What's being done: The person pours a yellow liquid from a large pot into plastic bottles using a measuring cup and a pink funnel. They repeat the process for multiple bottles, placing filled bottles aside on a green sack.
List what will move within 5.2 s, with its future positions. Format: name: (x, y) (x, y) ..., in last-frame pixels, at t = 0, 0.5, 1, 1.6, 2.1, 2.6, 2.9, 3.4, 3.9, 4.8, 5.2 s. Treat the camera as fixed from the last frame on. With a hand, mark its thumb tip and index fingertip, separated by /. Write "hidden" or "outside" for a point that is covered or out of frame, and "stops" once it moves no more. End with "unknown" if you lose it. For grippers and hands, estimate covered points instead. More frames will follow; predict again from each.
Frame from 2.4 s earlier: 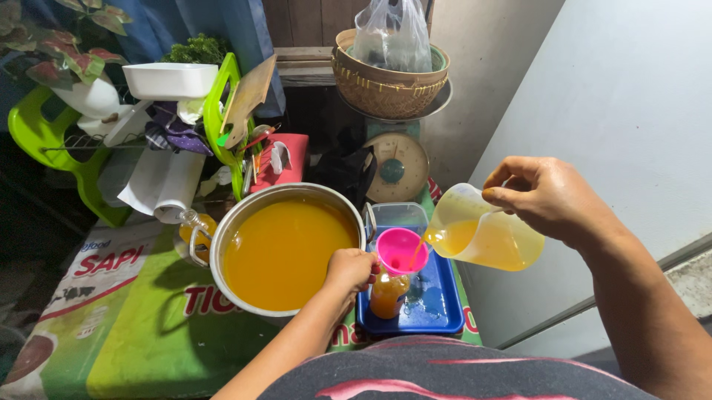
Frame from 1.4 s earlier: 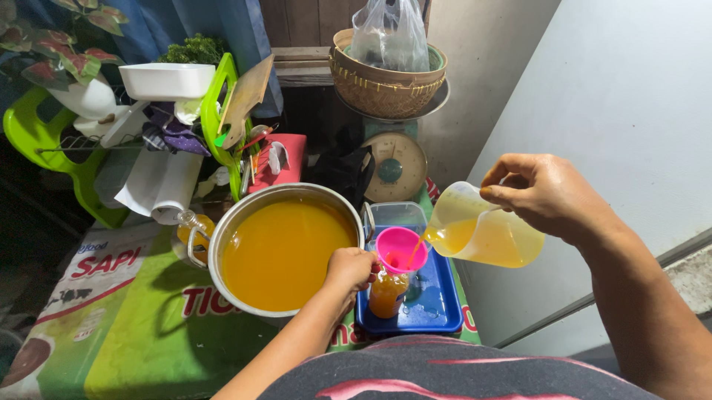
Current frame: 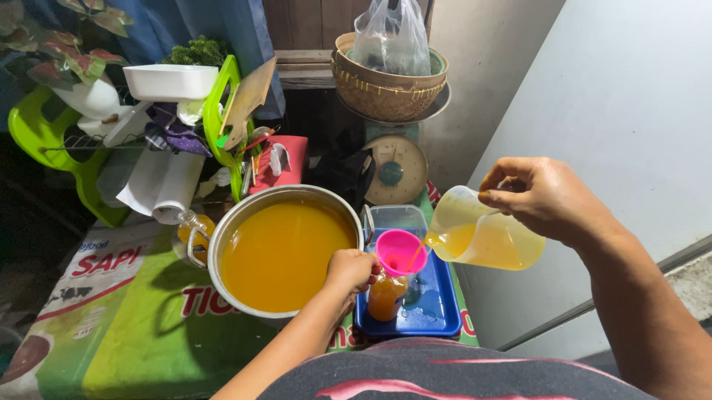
translucent plastic measuring cup: (485, 231) (484, 232) (484, 231) (483, 231) (482, 232) (482, 232) (480, 231) (477, 231) (475, 231) (467, 234) (466, 234)
left hand: (376, 259)/(378, 267) (375, 260)/(377, 268) (375, 259)/(377, 269) (376, 258)/(378, 268) (376, 259)/(378, 267) (376, 259)/(378, 267) (375, 259)/(378, 267) (375, 249)/(371, 258) (387, 209)/(370, 168) (389, 200)/(361, 149) (388, 202)/(360, 153)

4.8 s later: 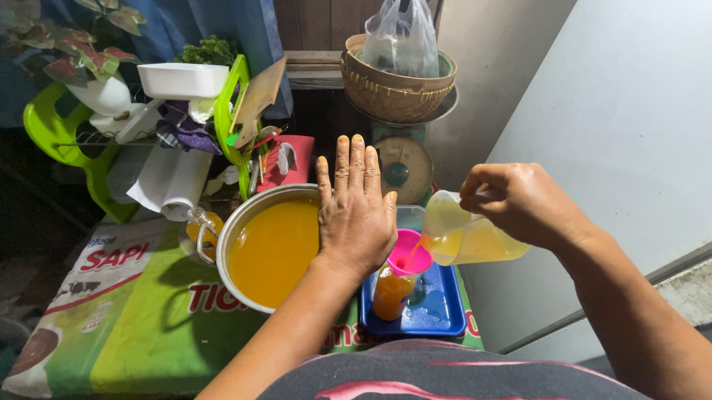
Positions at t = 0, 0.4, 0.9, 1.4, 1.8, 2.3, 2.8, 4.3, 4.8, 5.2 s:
translucent plastic measuring cup: (473, 232) (471, 233) (470, 233) (470, 234) (479, 217) (487, 233) (458, 276) (435, 294) (439, 300) (439, 300)
pink funnel: (409, 252) (409, 252) (409, 252) (409, 252) (409, 252) (409, 252) (409, 252) (402, 252) (415, 236) (454, 249)
right hand: (461, 201)/(467, 199) (460, 203)/(465, 199) (460, 203)/(464, 198) (469, 200)/(472, 199) (500, 177)/(501, 182) (518, 228)/(516, 238) (477, 280)/(476, 288) (440, 286)/(451, 272) (451, 234)/(450, 236) (473, 251)/(475, 249)

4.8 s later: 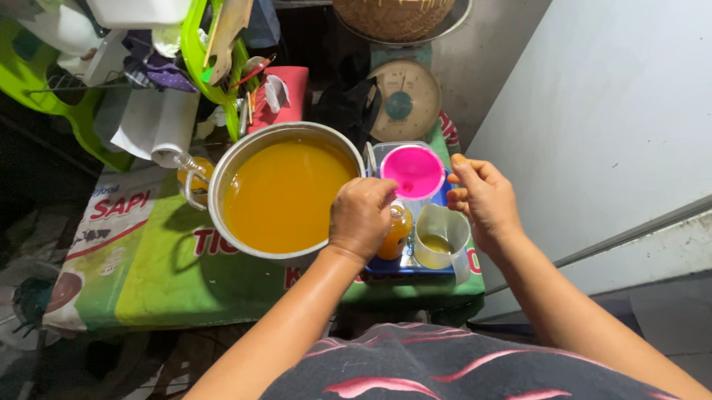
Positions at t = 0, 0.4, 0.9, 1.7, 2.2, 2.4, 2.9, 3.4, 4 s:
pink funnel: (412, 172) (460, 185) (448, 233) (434, 257) (434, 257) (434, 257) (434, 257) hidden hidden
plastic bottle of yellow drink: (395, 232) (395, 232) (395, 232) (393, 236) (390, 243) (381, 249) (257, 269) (93, 230) (108, 209)
left hand: (393, 196)/(396, 189) (414, 211)/(416, 177) (388, 217)/(386, 195) (379, 235)/(363, 199) (364, 248)/(346, 212) (365, 261)/(340, 217) (312, 256)/(257, 204) (174, 240)/(130, 195) (138, 215)/(135, 192)
right hand: (456, 168)/(455, 171) (482, 186)/(483, 183) (470, 223)/(474, 219) (389, 226)/(398, 200) (393, 227)/(402, 212) (380, 231)/(390, 212) (262, 232)/(277, 211) (128, 224)/(142, 201) (126, 209)/(139, 190)

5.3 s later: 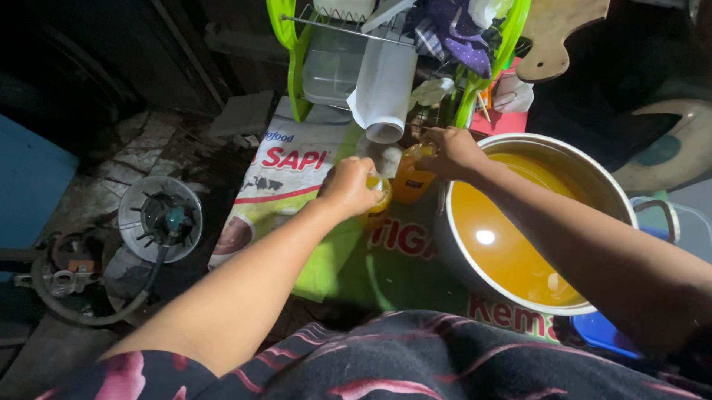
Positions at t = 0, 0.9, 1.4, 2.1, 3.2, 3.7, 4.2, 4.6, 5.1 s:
plastic bottle of yellow drink: (376, 198) (287, 200) (278, 202) (274, 205) (261, 191) stops
plastic bottle of yellow drink: (414, 174) (317, 167) (290, 164) (282, 159) stops
left hand: (381, 193)/(371, 173) (290, 189)/(273, 172) (276, 185)/(265, 171) (273, 191)/(262, 171) (659, 261)/(657, 192) outside outside (697, 281)/(687, 206) (560, 311)/(517, 252)
right hand: (419, 167)/(425, 139) (318, 158)/(323, 136) (290, 155)/(285, 137) (307, 149)/(305, 122) outside outside outside outside (612, 297)/(654, 233)

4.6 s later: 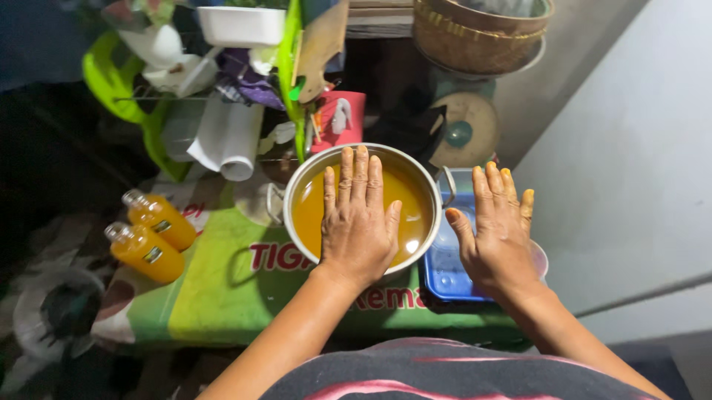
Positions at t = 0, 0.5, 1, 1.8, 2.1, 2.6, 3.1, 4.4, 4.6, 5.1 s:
left hand: (399, 204)/(371, 155) (297, 249)/(245, 213) (111, 389)/(14, 385) outside outside outside outside outside outside outside
right hand: (451, 213)/(479, 169) (352, 232)/(359, 179) (186, 325)/(174, 264) outside outside outside outside outside outside outside

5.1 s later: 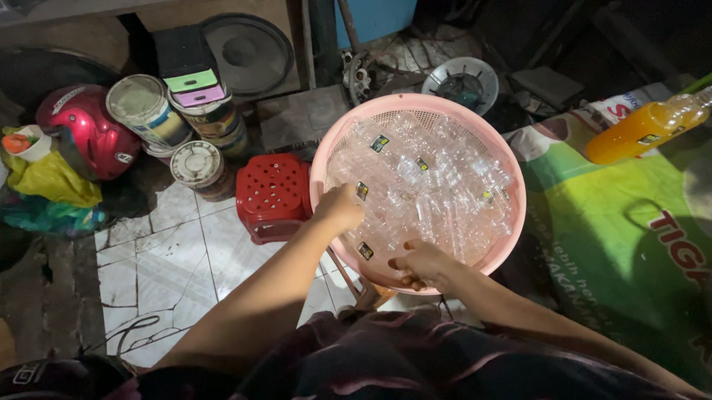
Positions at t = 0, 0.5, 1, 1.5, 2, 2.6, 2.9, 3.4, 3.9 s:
empty clear plastic bottle: (384, 257) (400, 248) (440, 209) (463, 197) (556, 241) outside outside outside outside
left hand: (357, 204)/(353, 195) (356, 198)/(349, 194) (420, 240)/(405, 211) (458, 210)/(446, 190) (559, 266)/(553, 225) outside outside outside outside
right hand: (392, 264)/(406, 247) (421, 250)/(427, 238) (487, 179)/(474, 199) (517, 178)/(483, 183) (611, 248)/(579, 221) outside outside outside outside

